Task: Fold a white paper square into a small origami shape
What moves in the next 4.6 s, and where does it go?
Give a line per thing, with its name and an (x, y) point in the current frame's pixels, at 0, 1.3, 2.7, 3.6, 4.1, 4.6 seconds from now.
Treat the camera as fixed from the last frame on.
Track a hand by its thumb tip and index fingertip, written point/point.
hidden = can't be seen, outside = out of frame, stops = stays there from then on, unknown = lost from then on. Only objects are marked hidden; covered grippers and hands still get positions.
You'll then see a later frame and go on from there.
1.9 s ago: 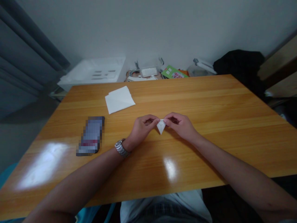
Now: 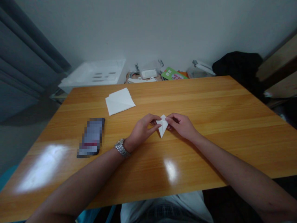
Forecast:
left hand: (160, 125)/(160, 120) (156, 124)/(156, 122) (155, 126)/(158, 121) (160, 131)/(160, 131) stops
right hand: (166, 119)/(165, 123) (163, 129)/(160, 123) (165, 130)/(162, 130) (167, 132)/(163, 129) stops

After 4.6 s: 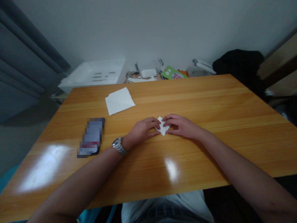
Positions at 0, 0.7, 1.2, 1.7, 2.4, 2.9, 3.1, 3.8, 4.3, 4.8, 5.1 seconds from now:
small folded white origami paper: (162, 126) (163, 126) (162, 126) (161, 127) (162, 127) (162, 127) (162, 125) (159, 121) (160, 122) stops
left hand: (160, 133)/(160, 130) (158, 130)/(160, 129) (157, 129)/(158, 128) (158, 127)/(159, 122) (157, 125)/(158, 125) (156, 124)/(155, 127) (156, 124)/(155, 125) (156, 119)/(157, 117) (160, 122)/(157, 120) (156, 122)/(155, 120) (157, 122)/(157, 119)
right hand: (167, 132)/(163, 129) (167, 132)/(164, 129) (166, 133)/(162, 128) (166, 127)/(161, 128) (165, 123)/(163, 124) (163, 125)/(166, 125) (163, 126)/(166, 126) (161, 125)/(166, 123) (162, 127)/(163, 126) (164, 129)/(163, 124) (164, 124)/(161, 119)

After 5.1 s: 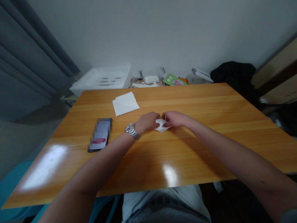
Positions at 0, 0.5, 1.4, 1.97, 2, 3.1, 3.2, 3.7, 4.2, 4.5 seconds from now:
left hand: (159, 124)/(159, 121) (161, 120)/(160, 121) (164, 124)/(163, 122) (164, 121)/(162, 120) stops
right hand: (165, 126)/(163, 121) (163, 121)/(162, 120) (167, 123)/(163, 121) (166, 122)/(165, 118) stops

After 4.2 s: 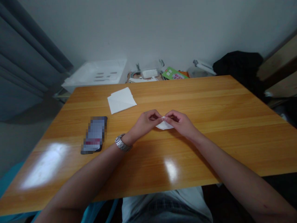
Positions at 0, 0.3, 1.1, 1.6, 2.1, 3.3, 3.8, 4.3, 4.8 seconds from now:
small folded white origami paper: (164, 124) (164, 125) (163, 123) (164, 124) (163, 126) (162, 129) (162, 130) (163, 128) (163, 122)
right hand: (164, 119)/(165, 120) (164, 119)/(164, 120) (167, 116)/(166, 117) (167, 116)/(168, 118) (165, 118)/(166, 120) (165, 119)/(164, 120) (165, 119)/(164, 121) (166, 117)/(166, 119) (170, 113)/(169, 114)

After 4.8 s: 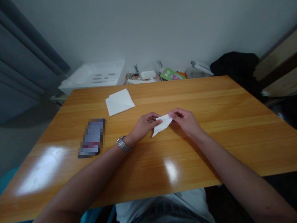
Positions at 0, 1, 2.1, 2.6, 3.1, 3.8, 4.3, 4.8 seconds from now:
left hand: (164, 122)/(161, 119) (161, 118)/(161, 119) (160, 119)/(159, 120) (158, 118)/(158, 119) (163, 124)/(162, 119) (157, 123)/(164, 120) (159, 115)/(162, 113) (156, 114)/(161, 113)
right hand: (169, 114)/(168, 115) (167, 118)/(167, 119) (166, 120)/(164, 120) (167, 120)/(165, 124) (166, 120)/(165, 124) (164, 123)/(163, 125) (166, 119)/(165, 121) (166, 118)/(165, 120)

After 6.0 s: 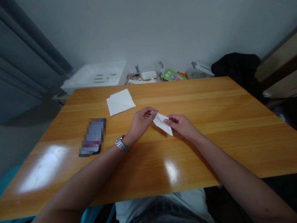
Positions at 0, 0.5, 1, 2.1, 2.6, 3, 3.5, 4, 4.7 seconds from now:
left hand: (158, 112)/(157, 112) (160, 117)/(160, 115) (161, 118)/(161, 119) (162, 121)/(162, 123) (163, 121)/(162, 121) (161, 119)/(161, 121) (160, 118)/(159, 121) (157, 112)/(157, 117) (156, 117)/(156, 119)
right hand: (164, 121)/(164, 124) (164, 120)/(166, 124) (164, 121)/(165, 126) (163, 123)/(162, 127) (166, 120)/(166, 125) (167, 119)/(167, 124) (168, 118)/(168, 123) stops

